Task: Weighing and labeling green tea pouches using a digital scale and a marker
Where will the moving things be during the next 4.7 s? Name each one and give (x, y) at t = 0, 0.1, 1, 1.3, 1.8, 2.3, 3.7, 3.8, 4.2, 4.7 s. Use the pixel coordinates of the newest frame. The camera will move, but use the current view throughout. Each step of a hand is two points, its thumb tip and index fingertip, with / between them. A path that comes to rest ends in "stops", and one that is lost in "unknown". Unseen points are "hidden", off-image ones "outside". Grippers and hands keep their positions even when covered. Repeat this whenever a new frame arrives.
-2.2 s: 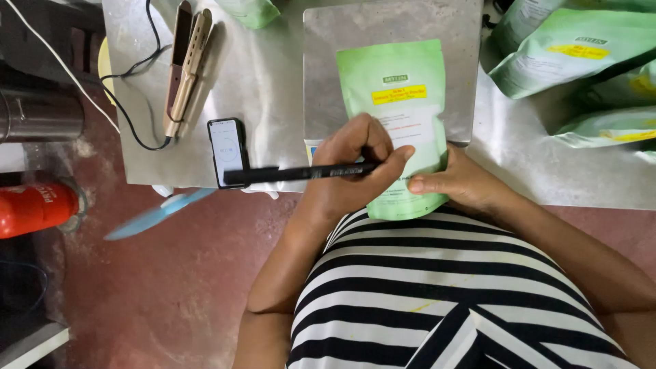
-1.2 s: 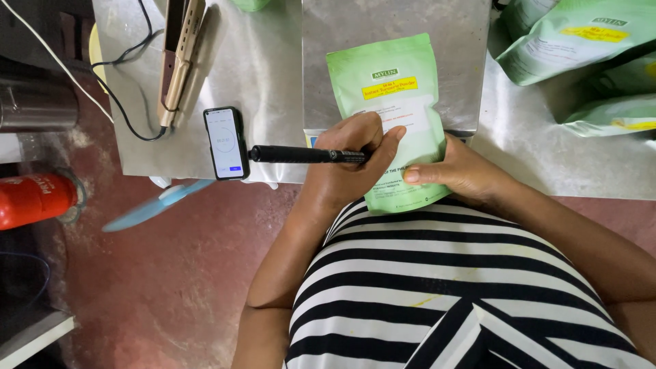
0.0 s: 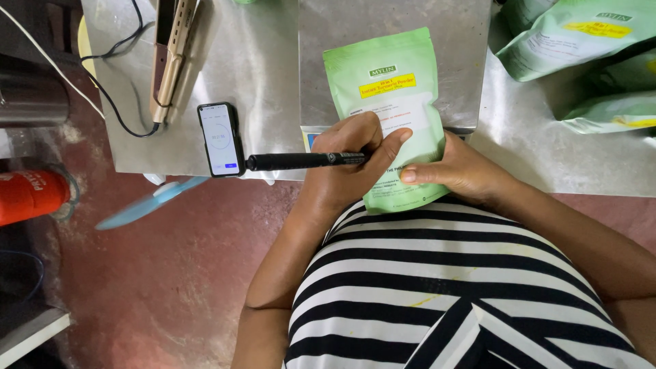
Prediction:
black marker pen: (308, 160) (307, 161) (316, 161) (308, 155) (307, 150) (310, 154) (315, 158) (315, 156) (322, 158) (324, 157)

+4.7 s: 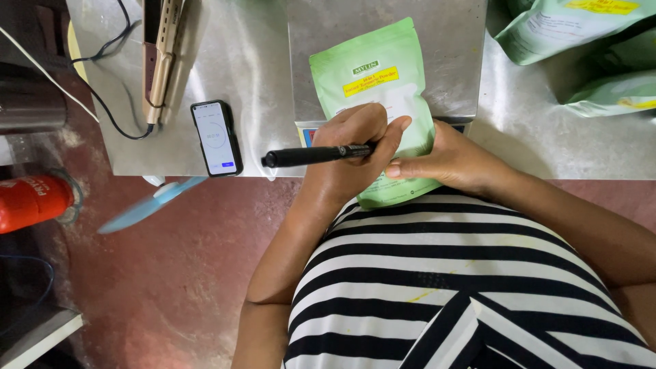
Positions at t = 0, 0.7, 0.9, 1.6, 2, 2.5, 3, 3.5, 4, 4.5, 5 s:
black marker pen: (318, 155) (318, 156) (319, 157) (284, 149) (293, 155) (294, 156) (291, 153) (295, 157) (289, 153) (276, 152) (303, 144)
left hand: (401, 120)/(366, 146) (406, 123)/(367, 147) (409, 124)/(369, 148) (382, 124)/(350, 154) (384, 125)/(353, 152) (389, 125)/(353, 153) (393, 124)/(352, 151) (396, 126)/(355, 152) (395, 127)/(359, 150) (399, 133)/(357, 151) (398, 120)/(364, 144)

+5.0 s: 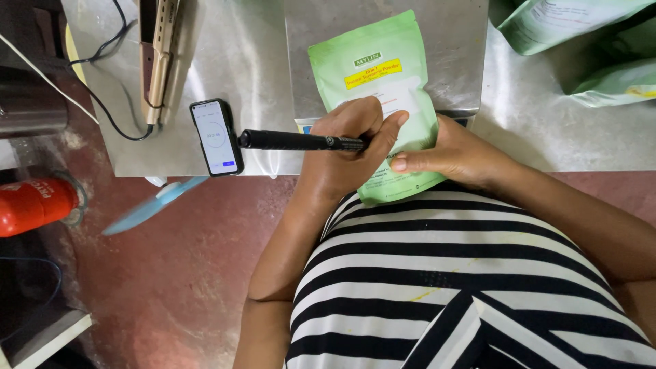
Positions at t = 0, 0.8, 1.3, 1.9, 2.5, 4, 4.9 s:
black marker pen: (302, 141) (304, 145) (310, 150) (313, 154) (313, 153) (226, 178) (153, 206)
green pouch with yellow label: (376, 107) (375, 104) (375, 106) (376, 106) (376, 106) (391, 21) outside
left hand: (399, 114)/(364, 140) (404, 117)/(363, 139) (407, 117)/(366, 141) (412, 121)/(368, 143) (416, 124)/(369, 143) (274, 137)/(276, 151) (186, 168)/(193, 186)
right hand: (387, 166)/(379, 132) (385, 164)/(376, 134) (384, 165)/(374, 134) (382, 166)/(376, 136) (385, 169)/(375, 139) (378, 120)/(397, 45) (195, 26)/outside

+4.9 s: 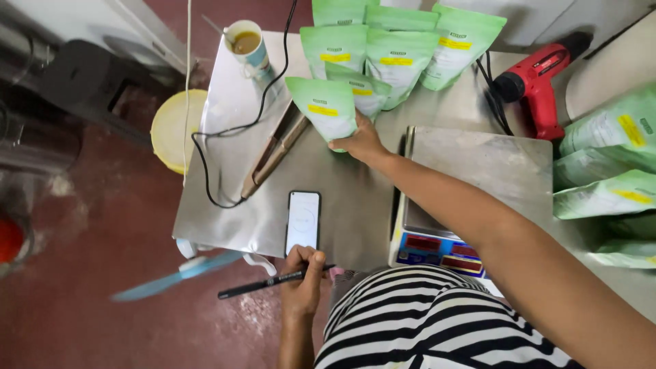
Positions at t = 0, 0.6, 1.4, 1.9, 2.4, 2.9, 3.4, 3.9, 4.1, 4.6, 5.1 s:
black marker pen: (272, 282) (285, 255) (439, 229) (435, 242) (472, 232) (422, 229) (415, 243) (415, 255) (417, 260) (420, 265) (417, 259)
green pouch with yellow label: (625, 253) (625, 253) (625, 253) (650, 270) (587, 258) (475, 233) (471, 231) (470, 235) stops
left hand: (320, 252)/(313, 270) (327, 236)/(328, 258) (486, 239)/(469, 241) (481, 246)/(462, 256) (533, 240)/(505, 245) (501, 242)/(466, 244) (490, 241)/(460, 255) (482, 244)/(459, 259) (483, 245)/(462, 263) (490, 251)/(464, 265) (487, 244)/(461, 263)
right hand: (329, 144)/(334, 107) (355, 156)/(361, 132) (617, 262)/outside (611, 264)/outside (556, 304)/(558, 257) (481, 274)/(457, 248) (478, 269)/(457, 246) (477, 275)/(452, 251) (474, 279)/(450, 254) stops

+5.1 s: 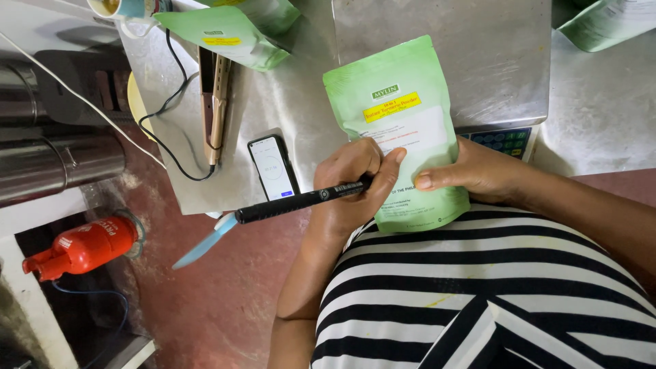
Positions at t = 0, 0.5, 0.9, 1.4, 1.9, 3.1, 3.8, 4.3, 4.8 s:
black marker pen: (304, 200) (304, 202) (305, 201) (304, 201) (297, 203) (311, 203) (289, 193) (311, 191) (311, 193)

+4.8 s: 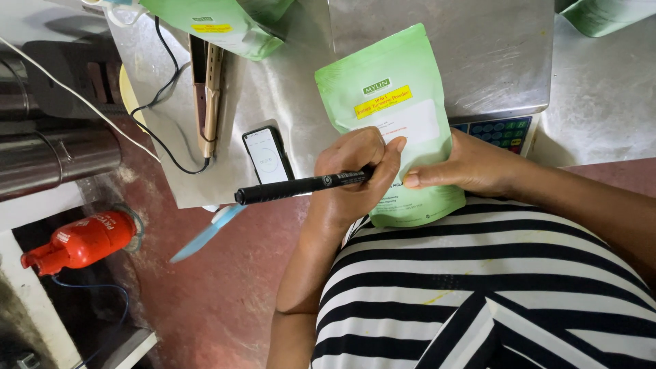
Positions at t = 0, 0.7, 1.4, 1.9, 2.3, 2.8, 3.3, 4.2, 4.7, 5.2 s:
black marker pen: (304, 186) (316, 146) (314, 139) (328, 137) (331, 142) (331, 150) (331, 153) (334, 157) (329, 159) (336, 159)
green pouch with yellow label: (391, 126) (399, 124) (399, 120) (408, 121) (407, 121) (405, 124) stops
left hand: (399, 140)/(364, 176) (404, 125)/(374, 150) (402, 123)/(371, 149) (415, 122)/(383, 150) (415, 124)/(382, 152) (418, 130)/(382, 159) (420, 129)/(385, 157) (432, 131)/(389, 157) stops
right hand: (396, 185)/(380, 160) (409, 167)/(396, 143) (408, 166)/(394, 139) (418, 163)/(403, 137) (415, 168)/(400, 143) (412, 173)/(398, 145) (408, 174)/(395, 148) stops

